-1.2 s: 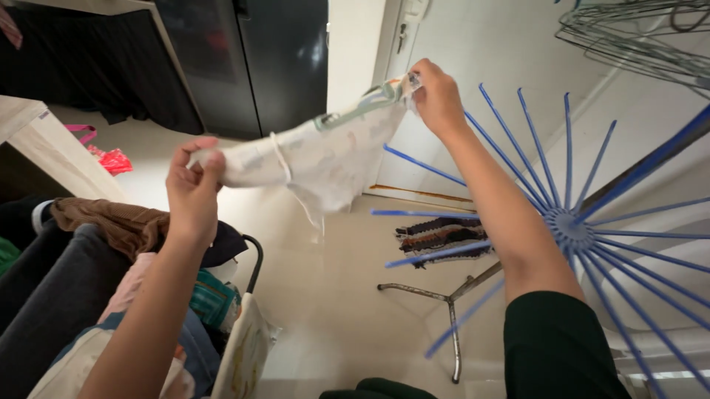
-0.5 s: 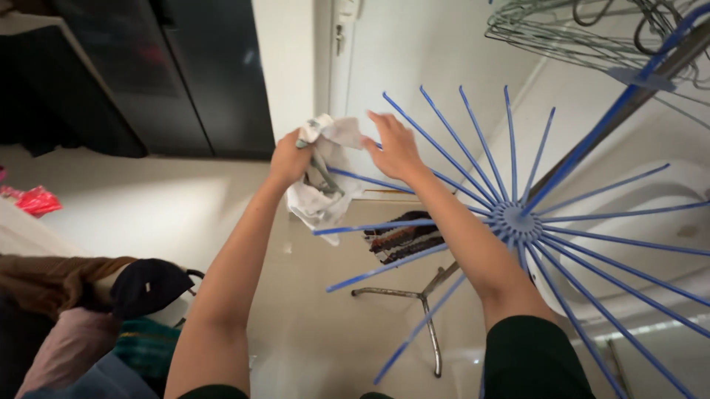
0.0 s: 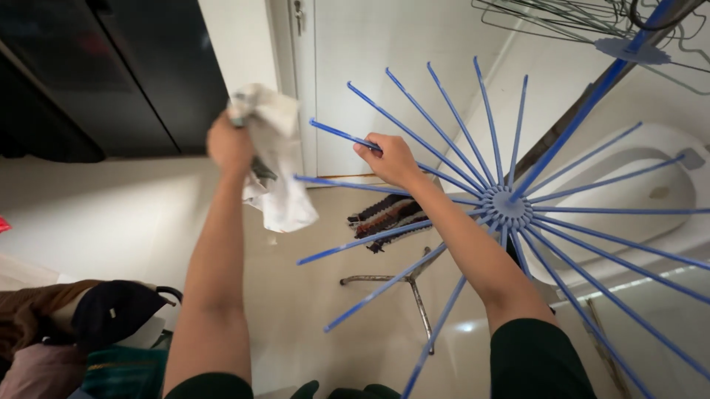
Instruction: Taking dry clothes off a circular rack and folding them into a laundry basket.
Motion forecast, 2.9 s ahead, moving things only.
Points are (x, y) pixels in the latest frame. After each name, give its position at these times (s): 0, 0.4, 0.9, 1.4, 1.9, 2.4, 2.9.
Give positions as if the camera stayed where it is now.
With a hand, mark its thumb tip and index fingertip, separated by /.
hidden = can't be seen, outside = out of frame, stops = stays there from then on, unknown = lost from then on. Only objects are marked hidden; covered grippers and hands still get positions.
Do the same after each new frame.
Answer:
white printed baby garment with green trim: (274, 155) (245, 210) (188, 326) outside outside outside outside
left hand: (245, 121)/(240, 113) (235, 186)/(234, 164) outside/(106, 375) outside outside outside outside
right hand: (355, 147)/(367, 156) (324, 179)/(326, 140) (217, 232)/(198, 233) (55, 397)/outside outside outside outside

